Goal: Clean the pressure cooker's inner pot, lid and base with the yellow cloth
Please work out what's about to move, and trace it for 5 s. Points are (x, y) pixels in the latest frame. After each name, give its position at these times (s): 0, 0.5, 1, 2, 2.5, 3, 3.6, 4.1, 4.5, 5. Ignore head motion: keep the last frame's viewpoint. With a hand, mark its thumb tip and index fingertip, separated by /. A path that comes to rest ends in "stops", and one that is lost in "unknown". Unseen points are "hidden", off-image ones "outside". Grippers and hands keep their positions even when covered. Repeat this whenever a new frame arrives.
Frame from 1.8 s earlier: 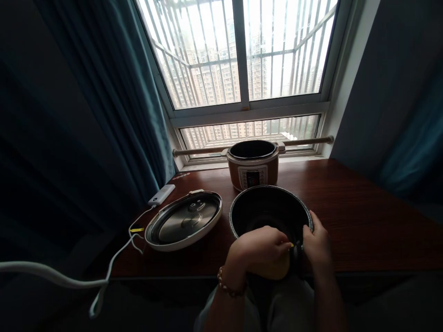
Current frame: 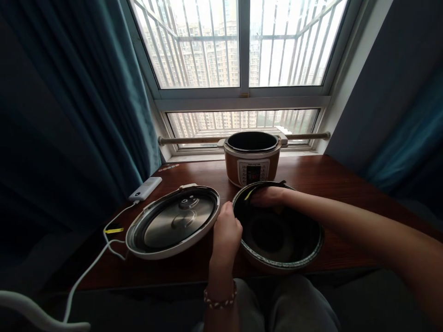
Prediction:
yellow cloth with dark backing: (255, 196) (298, 240) (273, 252) hidden hidden (287, 241) (281, 239) (273, 239) (292, 244) (276, 190)
right hand: (262, 205)/(257, 211) (274, 234)/(278, 231) (316, 191)/(307, 181) (315, 217)/(311, 201) (315, 216)/(310, 200) (316, 216)/(309, 201) (306, 204)/(300, 197) (269, 260)/(262, 255) (266, 211)/(271, 209) (284, 207)/(282, 212)

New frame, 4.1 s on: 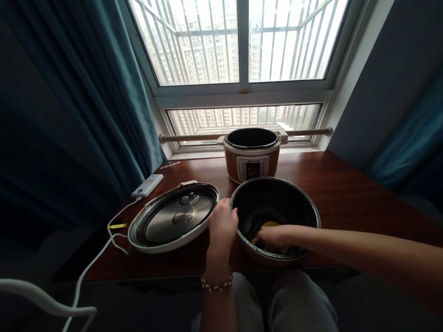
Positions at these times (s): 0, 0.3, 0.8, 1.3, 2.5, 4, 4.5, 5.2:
gold inner pot with dark interior: (275, 221) (274, 222) (275, 221) (274, 222) (295, 221) (277, 204) (281, 207) (285, 213)
yellow cloth with dark backing: (271, 234) (290, 239) (275, 186) (327, 202) (341, 208) (290, 188) (298, 192) (306, 201)
left hand: (235, 208)/(236, 208) (234, 208)/(236, 206) (233, 209)/(235, 206) (235, 207)/(233, 205) (290, 213)/(287, 228) (262, 216)/(266, 231) (262, 219)/(268, 230) (263, 244)/(270, 245)
right hand: (268, 256)/(261, 250) (265, 207)/(270, 205) (283, 204)/(281, 208) (340, 203)/(333, 202) (341, 214)/(327, 205) (274, 187)/(273, 189) (269, 200)/(266, 194) (269, 202)/(265, 195)

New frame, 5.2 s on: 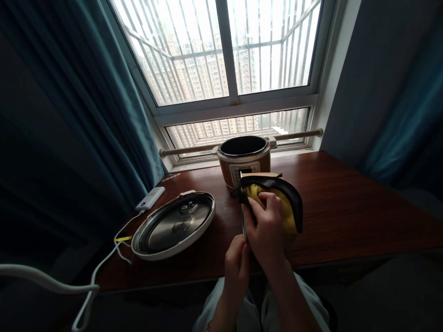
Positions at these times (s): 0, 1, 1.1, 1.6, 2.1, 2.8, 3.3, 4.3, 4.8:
yellow cloth with dark backing: (277, 201) (285, 193) (285, 194) (285, 195) (275, 199) (286, 202) (286, 204) (271, 191) (276, 209)
left hand: (248, 243)/(256, 245) (261, 239)/(265, 243) (262, 245)/(267, 245) (250, 258)/(257, 253) (252, 247)/(259, 250) (262, 273)/(270, 274) (291, 269)/(295, 268) (285, 257)/(290, 270) (296, 266)/(293, 271)
right hand: (249, 205)/(247, 199) (284, 194)/(282, 194) (283, 196)/(281, 195) (286, 195)/(285, 191) (250, 210)/(245, 204) (276, 202)/(271, 195) (275, 223)/(269, 204) (293, 213)/(275, 207) (305, 200)/(300, 190)

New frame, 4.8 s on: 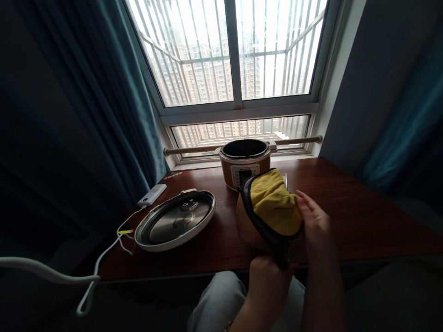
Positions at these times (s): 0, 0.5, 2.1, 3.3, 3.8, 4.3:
gold inner pot with dark interior: (264, 215) (264, 215) (247, 206) (252, 206) (251, 208) (252, 205)
yellow cloth with dark backing: (272, 207) (264, 211) (247, 209) (242, 223) (246, 209) (235, 224)
left hand: (288, 261)/(286, 266) (284, 206)/(280, 189) (265, 224)/(263, 207) (233, 217)/(228, 207) (257, 227)/(255, 209) (229, 214)/(230, 210)
right hand: (298, 199)/(295, 191) (292, 205)/(287, 202) (266, 180)/(260, 188) (268, 200)/(260, 200) (263, 195)/(258, 196) (267, 211)/(260, 206)

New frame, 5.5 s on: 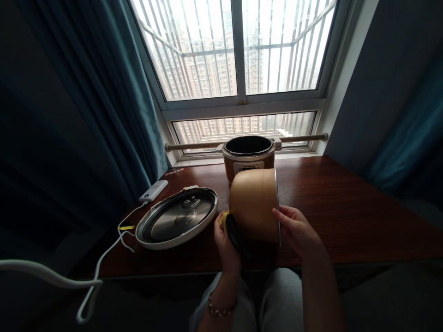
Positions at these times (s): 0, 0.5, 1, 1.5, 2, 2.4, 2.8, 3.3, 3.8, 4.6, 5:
yellow cloth with dark backing: (233, 231) (239, 219) (228, 227) (232, 229) (251, 228) (228, 222) (236, 228) (257, 229) (230, 223) (245, 222) (231, 222)
left hand: (230, 218)/(226, 211) (257, 240)/(258, 224) (220, 221)/(219, 213) (219, 224)/(220, 216) (261, 239)/(264, 224) (224, 223)/(222, 214) (224, 222)/(226, 215) (271, 246)/(276, 230) (227, 223)/(224, 211) (263, 243)/(263, 224) (237, 227)/(230, 211)
right hand: (273, 212)/(265, 207) (266, 205)/(258, 204) (267, 218)/(258, 209) (267, 218)/(257, 214) (271, 202)/(263, 206) (265, 234)/(256, 223) (270, 224)/(264, 226) (273, 209)/(264, 212) (275, 214)/(265, 210) (271, 207)/(266, 218) (274, 204)/(266, 212)

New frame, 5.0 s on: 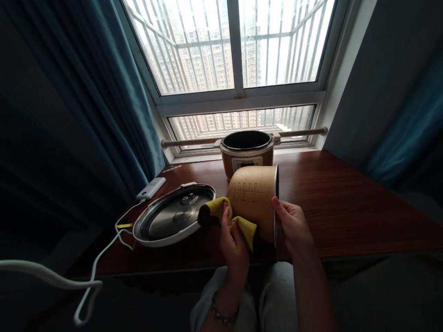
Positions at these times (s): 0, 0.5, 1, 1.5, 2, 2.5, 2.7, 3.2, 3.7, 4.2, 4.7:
gold inner pot with dark interior: (254, 205) (255, 201) (264, 200) (265, 213) (267, 220) (267, 233) (268, 232) (268, 229) (267, 229) (269, 228) (271, 229)
yellow cloth with dark backing: (229, 219) (241, 228) (246, 228) (241, 219) (246, 223) (252, 232) (253, 234) (255, 230) (243, 224) (263, 226) (249, 208)
left hand: (235, 223)/(228, 208) (228, 216)/(229, 210) (233, 219)/(235, 211) (247, 224)/(253, 206) (254, 225)/(261, 211) (265, 244)/(274, 229) (265, 248)/(276, 232) (267, 239)/(277, 226) (245, 217)/(252, 209) (288, 245)/(297, 228) (253, 189)/(259, 191)
right hand: (273, 199)/(265, 208) (270, 205)/(261, 200) (288, 199)/(283, 199) (305, 221)/(300, 212) (306, 233)/(304, 225) (301, 250)/(290, 248) (315, 260)/(293, 256) (303, 270)/(295, 264) (317, 252)/(313, 250) (307, 230)/(305, 211) (311, 229)/(304, 212)

